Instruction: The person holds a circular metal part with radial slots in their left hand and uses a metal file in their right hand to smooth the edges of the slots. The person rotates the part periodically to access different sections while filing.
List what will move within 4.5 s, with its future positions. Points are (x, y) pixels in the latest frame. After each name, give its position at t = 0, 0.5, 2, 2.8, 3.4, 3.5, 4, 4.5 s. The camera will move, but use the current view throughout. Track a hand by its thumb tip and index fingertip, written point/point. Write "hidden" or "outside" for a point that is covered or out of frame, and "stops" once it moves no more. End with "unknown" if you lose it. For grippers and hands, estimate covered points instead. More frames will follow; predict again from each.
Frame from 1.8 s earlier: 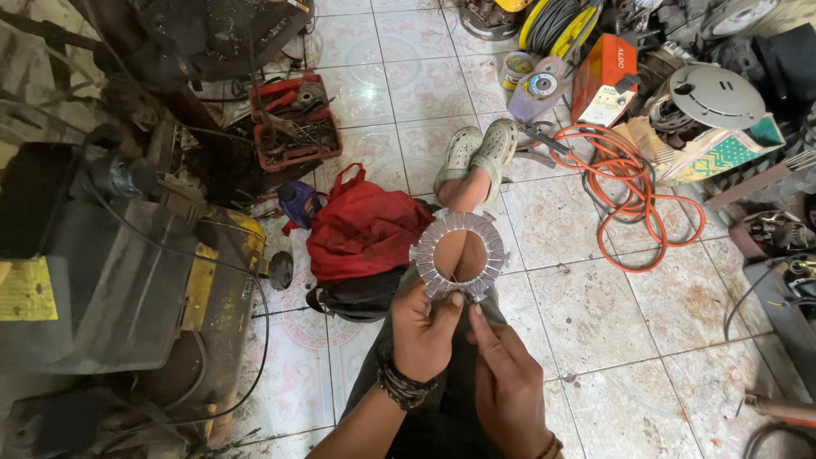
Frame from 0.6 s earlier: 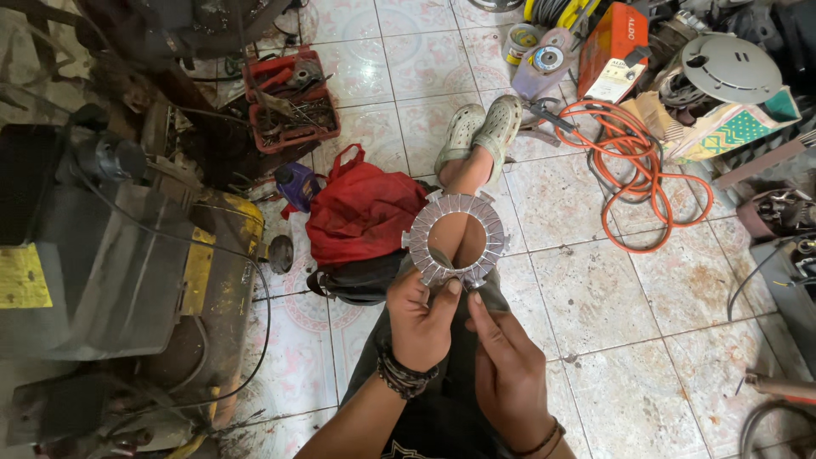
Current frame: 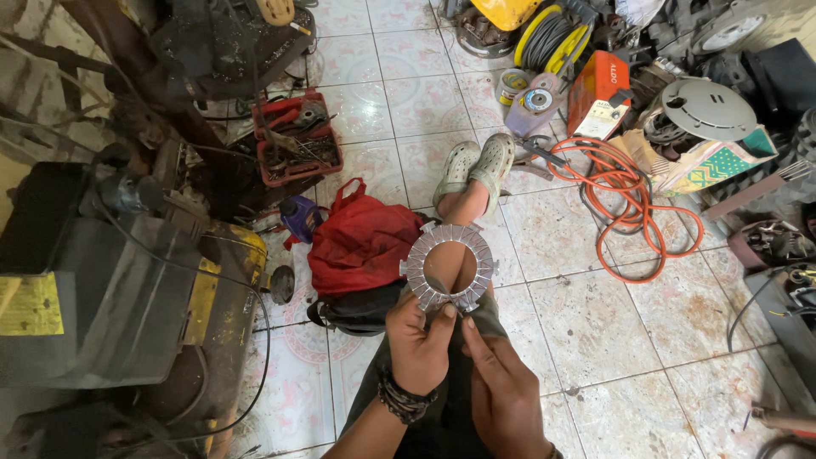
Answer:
slotted metal clutch plate ring: (450, 268) (443, 262) (446, 264) (432, 261) (431, 263) (435, 266) (427, 260) (442, 265)
left hand: (451, 308)/(442, 334) (447, 302)/(436, 329) (449, 308)/(432, 338) (438, 304)/(433, 324) (436, 305)/(430, 332) (442, 308)/(434, 336) (433, 302)/(420, 336) (444, 311)/(444, 326)

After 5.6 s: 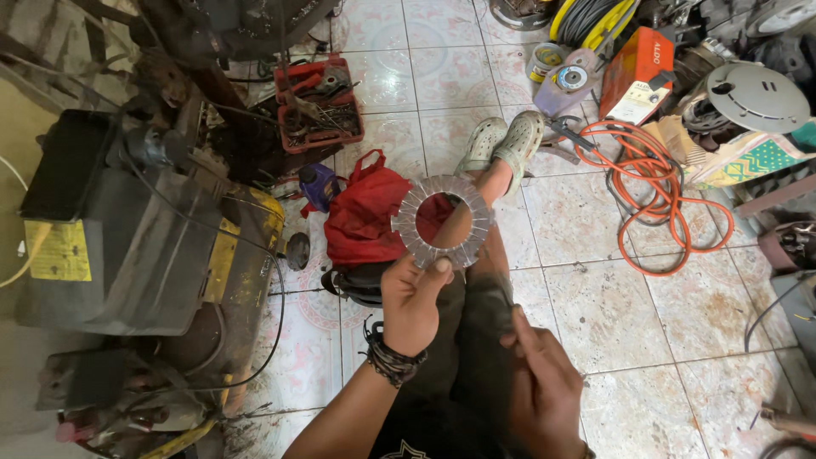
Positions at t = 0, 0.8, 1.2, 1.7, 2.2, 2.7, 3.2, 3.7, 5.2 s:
slotted metal clutch plate ring: (442, 222) (458, 238) (456, 236) (463, 242) stops
thin flat metal file blade: (507, 297) (481, 298) (480, 298) (477, 290) (479, 292) (478, 295) (474, 291) (475, 296) (476, 302)
left hand: (445, 267)/(450, 282) (452, 281)/(455, 303) (451, 279)/(456, 300) (457, 283)/(457, 309) (458, 281)/(457, 306) (458, 284)/(459, 307) stops
right hand: (530, 362)/(519, 320) (506, 354)/(490, 316) (508, 354)/(489, 316) (503, 350)/(486, 309) (503, 350)/(486, 310) (503, 355)/(485, 311) (498, 352)/(483, 310) (501, 355)/(485, 312) (502, 353)/(485, 319)

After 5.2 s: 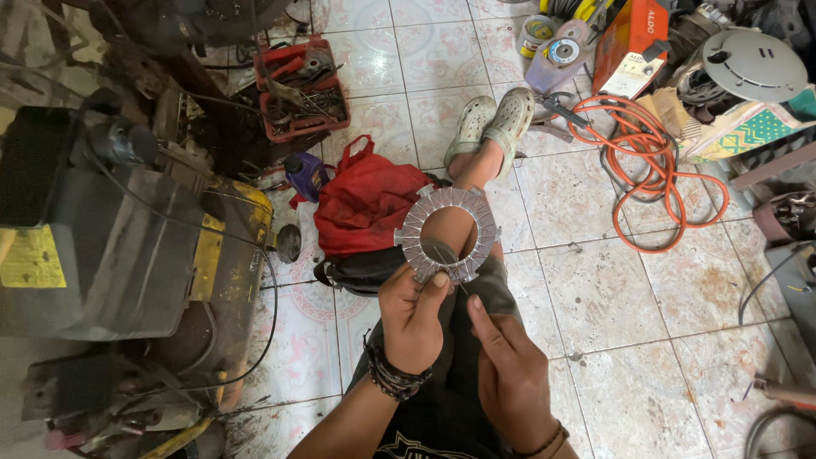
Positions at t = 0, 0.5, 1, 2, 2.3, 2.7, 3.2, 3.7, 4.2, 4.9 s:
slotted metal clutch plate ring: (447, 235) (442, 234) (431, 231) (461, 274) (433, 255) (443, 256) (445, 262) (436, 259) (438, 263) (446, 265)
thin flat metal file blade: (465, 292) (461, 289) (460, 287) (504, 268) (474, 297) (458, 308) (463, 315) (458, 316) (457, 316) (459, 308)
left hand: (443, 280)/(450, 301) (437, 280)/(446, 304) (427, 274)/(440, 293) (413, 261)/(469, 224) (377, 248)/(429, 201) (384, 246)/(448, 206) (392, 253)/(449, 222) (383, 254)/(434, 221) (381, 260)/(433, 221) (385, 264)/(441, 220)
right hand: (493, 343)/(474, 310) (490, 343)/(469, 306) (485, 343)/(470, 304) (493, 303)/(521, 257) (489, 354)/(486, 316) (477, 364)/(469, 325) (482, 369)/(471, 332) (481, 369)/(468, 334) (481, 365)/(467, 333) (483, 358)/(467, 326)

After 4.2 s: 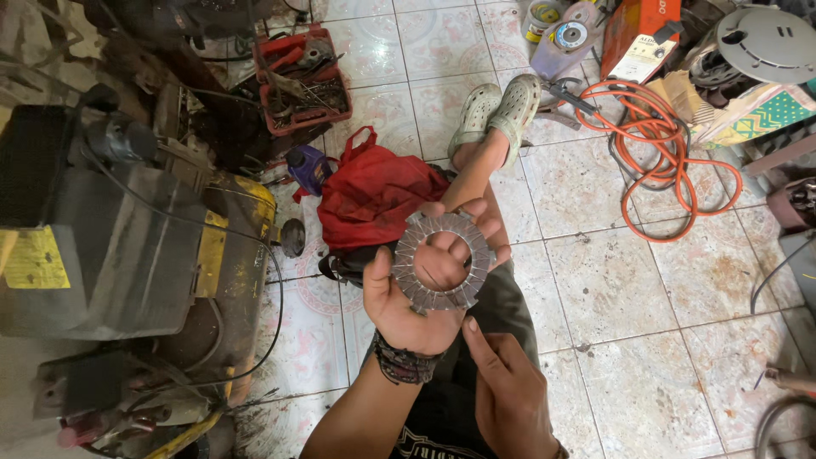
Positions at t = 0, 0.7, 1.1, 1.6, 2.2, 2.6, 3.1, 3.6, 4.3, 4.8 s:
slotted metal clutch plate ring: (442, 260) (451, 264) (446, 255) (461, 259) (446, 255) (437, 246) (442, 252) (449, 258) (425, 251) (423, 238)
thin flat metal file blade: (463, 312) (465, 305) (466, 301) (472, 297) (462, 297) (469, 303) (466, 301) (462, 294) (463, 300) (473, 298)
left hand: (384, 258)/(437, 218) (388, 263)/(445, 216) (383, 259)/(445, 203) (402, 261)/(466, 211) (380, 258)/(442, 203) (368, 251)/(431, 194) (370, 259)/(439, 199) (379, 271)/(445, 209) (362, 266)/(422, 210) (342, 229)/(421, 181)
right hand: (488, 362)/(473, 331) (489, 356)/(473, 324) (495, 356)/(476, 323) (493, 350)/(481, 317) (496, 349)/(474, 315) (499, 358)/(481, 324) (494, 358)/(479, 323) (489, 350)/(471, 315) (493, 355)/(474, 322) (496, 363)/(488, 320)

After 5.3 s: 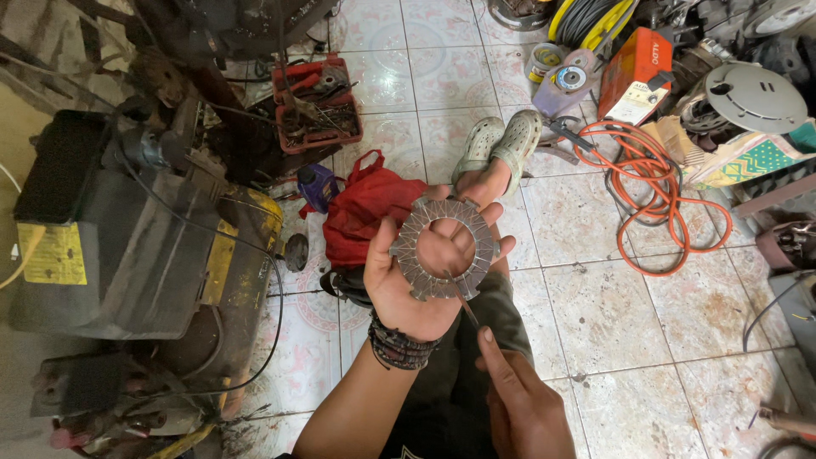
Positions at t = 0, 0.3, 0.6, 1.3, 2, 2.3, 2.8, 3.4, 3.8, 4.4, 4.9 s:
slotted metal clutch plate ring: (445, 247) (451, 250) (457, 249) (471, 262) (468, 267) (472, 274) (461, 270) (453, 265) (449, 267) (456, 271) (446, 263)
left hand: (389, 231)/(445, 201) (395, 233)/(452, 202) (404, 233)/(459, 206) (418, 253)/(472, 221) (416, 257)/(470, 227) (425, 266)/(476, 240) (417, 258)/(461, 236) (402, 259)/(454, 230) (399, 262)/(453, 234) (406, 267)/(459, 236) (398, 260)/(444, 228)
right hand: (501, 388)/(487, 340) (509, 390)/(493, 347) (513, 396)/(501, 351) (520, 387)/(499, 344) (501, 372)/(486, 332) (502, 375)/(488, 335) (496, 380)/(487, 339) (499, 381)/(481, 340) (494, 373)/(476, 337) stops

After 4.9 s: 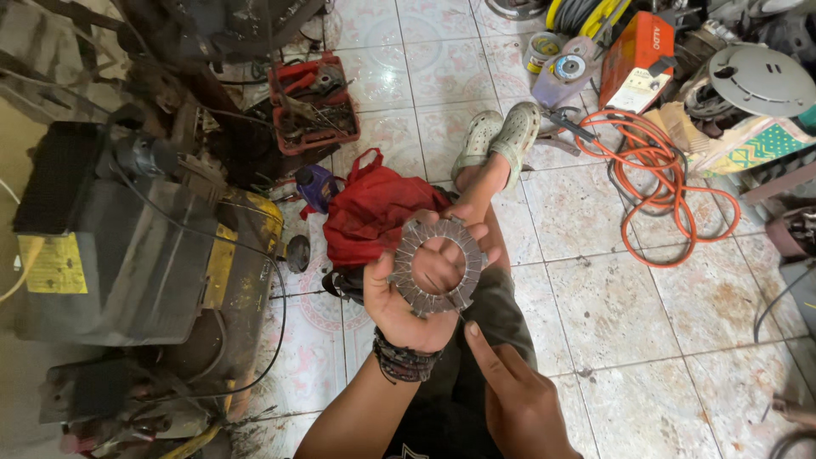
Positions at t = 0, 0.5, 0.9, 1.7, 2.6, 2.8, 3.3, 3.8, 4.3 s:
slotted metal clutch plate ring: (437, 264) (456, 274) (441, 266) (442, 270) (437, 268) (431, 263) (442, 270) (388, 250) (398, 281)
thin flat metal file blade: (463, 316) (462, 306) (466, 317) (454, 304) (468, 321) (465, 321) (460, 310) (479, 314) (432, 302)
left hand: (389, 262)/(434, 229) (408, 272)/(459, 254) (394, 264)/(438, 231) (393, 269)/(448, 252) (396, 255)/(426, 238) (388, 254)/(423, 240) (400, 262)/(434, 243) (371, 272)/(403, 235) (410, 319)/(434, 274)
right hand: (496, 374)/(475, 339) (491, 364)/(470, 321) (500, 373)/(477, 336) (487, 360)/(463, 321) (516, 390)/(482, 342) (508, 382)/(480, 342) (495, 369)/(470, 328) (517, 384)/(497, 338) (469, 359)/(444, 317)

